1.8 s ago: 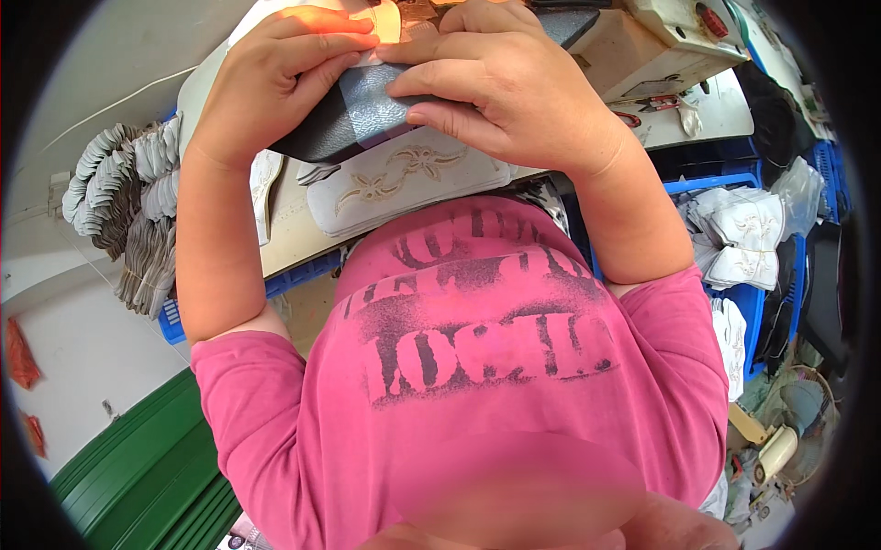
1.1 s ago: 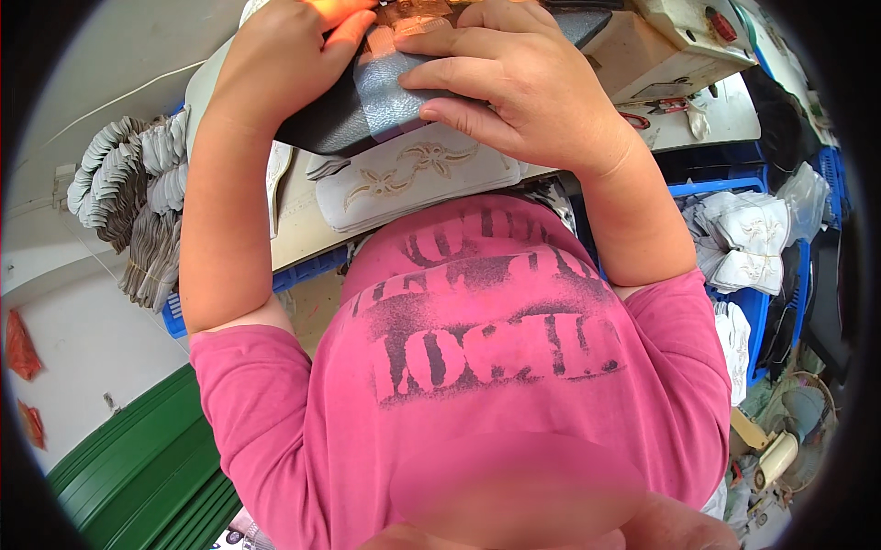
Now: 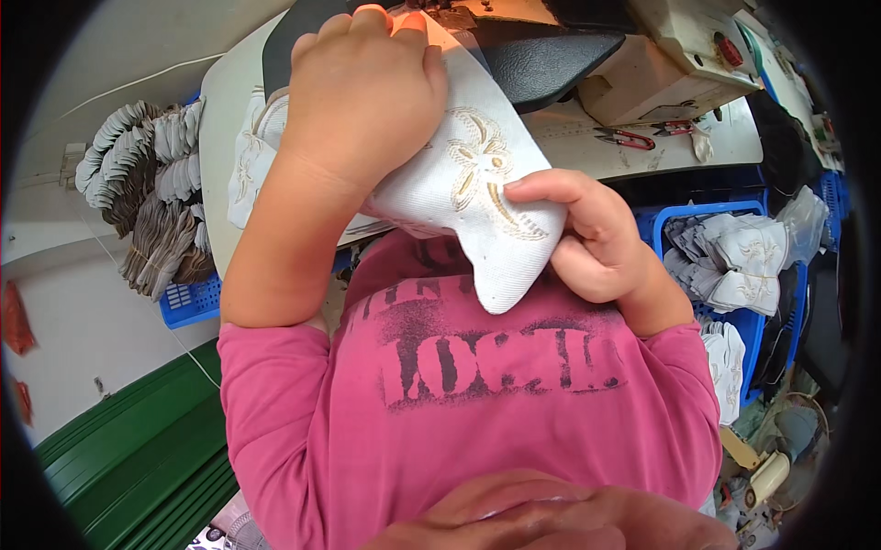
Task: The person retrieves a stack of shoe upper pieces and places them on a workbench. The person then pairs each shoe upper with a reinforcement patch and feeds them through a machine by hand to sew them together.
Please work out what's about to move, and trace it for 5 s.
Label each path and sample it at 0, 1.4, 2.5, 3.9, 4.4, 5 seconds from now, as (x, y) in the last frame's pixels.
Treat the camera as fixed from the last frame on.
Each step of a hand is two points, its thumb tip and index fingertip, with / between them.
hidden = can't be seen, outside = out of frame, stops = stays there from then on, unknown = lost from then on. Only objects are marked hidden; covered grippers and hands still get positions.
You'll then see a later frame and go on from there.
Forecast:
white embroidered shoe upper: (454, 165) (495, 117) (497, 16) (230, 226) (172, 209) (249, 162)
left hand: (420, 50)/(408, 23) (408, 55)/(398, 30) (367, 17)/(359, 5) (249, 224)/(267, 179) (238, 148)/(235, 117) (261, 154)/(251, 134)
right hand: (558, 237)/(498, 190) (493, 177)/(481, 160) (474, 125)/(465, 100) (343, 275)/(328, 271) (278, 208)/(286, 208) (295, 221)/(299, 222)

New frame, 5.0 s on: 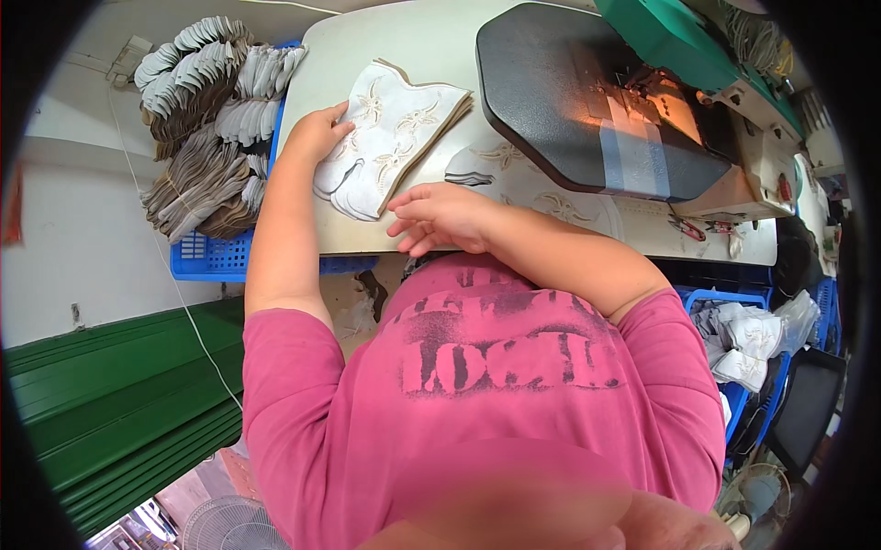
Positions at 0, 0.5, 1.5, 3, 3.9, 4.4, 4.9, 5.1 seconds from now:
white embroidered shoe upper: (390, 132) (360, 138) stops
left hand: (351, 129)/(344, 104) (393, 109)/(365, 76) (422, 142)/(405, 104) (451, 136)/(457, 110) (438, 152)/(461, 143) (427, 159)/(436, 120) (415, 136)/(411, 112) (414, 133)/(409, 111)
right hand: (397, 211)/(390, 212) (573, 226)/(577, 187) (563, 236)/(570, 194) (572, 234)/(577, 194) (570, 235)/(575, 196) (569, 238)/(578, 195) (593, 250)/(596, 220) (595, 249)/(598, 233)

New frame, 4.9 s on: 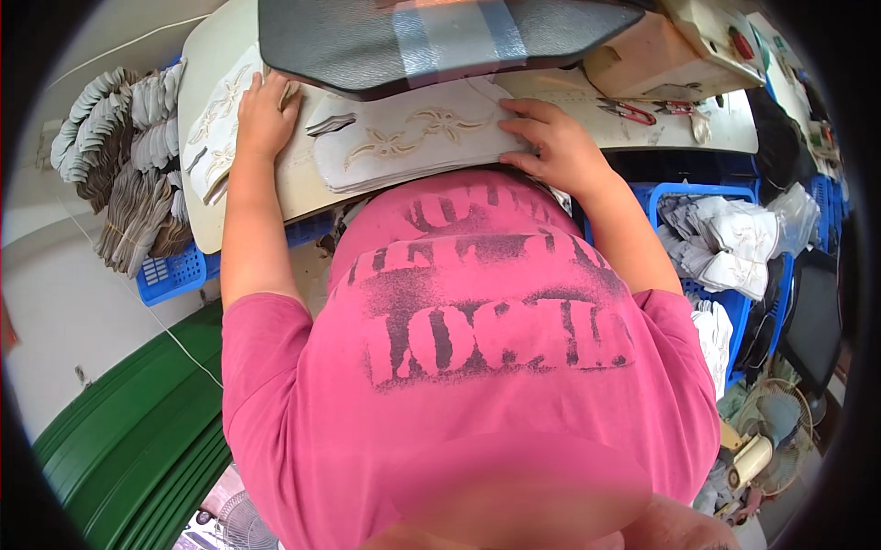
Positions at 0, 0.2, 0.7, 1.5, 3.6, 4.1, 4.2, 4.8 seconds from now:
white embroidered shoe upper: (416, 133) (416, 133) (424, 127) (341, 45) (400, 82) (452, 61) (459, 59) (432, 4)
left hand: (300, 97)/(292, 76) (300, 94)/(292, 75) (383, 112)/(377, 78) (349, 132)/(367, 104) outside (455, 8)/outside (461, 15)/outside outside
right hand: (510, 158)/(504, 123) (511, 156)/(510, 138) (511, 135)/(517, 130) (468, 159)/(440, 135) (520, 114)/(507, 91) (594, 36)/(573, 21) (583, 25)/(575, 13) (535, 29)/(535, 20)

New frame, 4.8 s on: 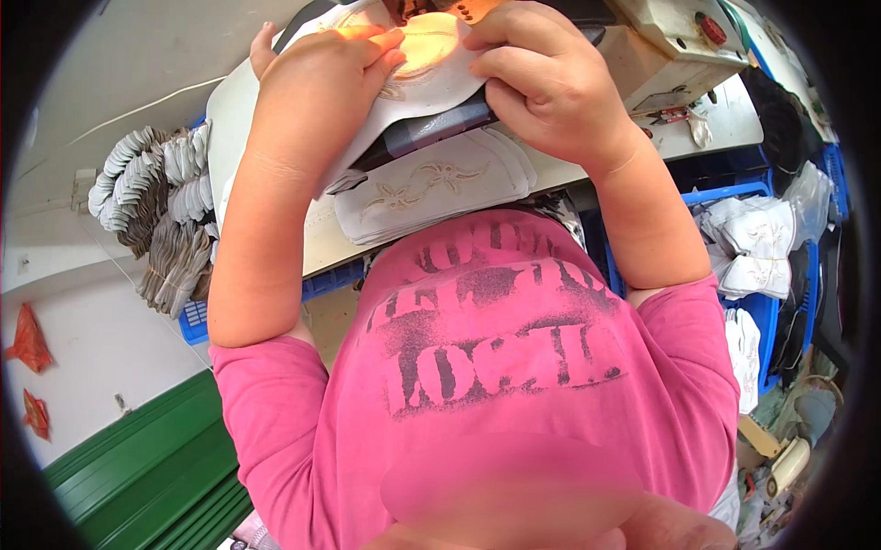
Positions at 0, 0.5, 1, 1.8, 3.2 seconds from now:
white embroidered shoe upper: (406, 71) (395, 45) (388, 50) (349, 30) (455, 159)
left hand: (388, 56)/(389, 43) (410, 76)/(393, 55) (378, 81)/(390, 55) (388, 69)/(392, 53) (415, 66)/(403, 42)
right hand: (498, 79)/(493, 72) (471, 79)/(459, 67) (441, 112)/(436, 100) (445, 107)/(440, 92) (527, 213)/(496, 145)

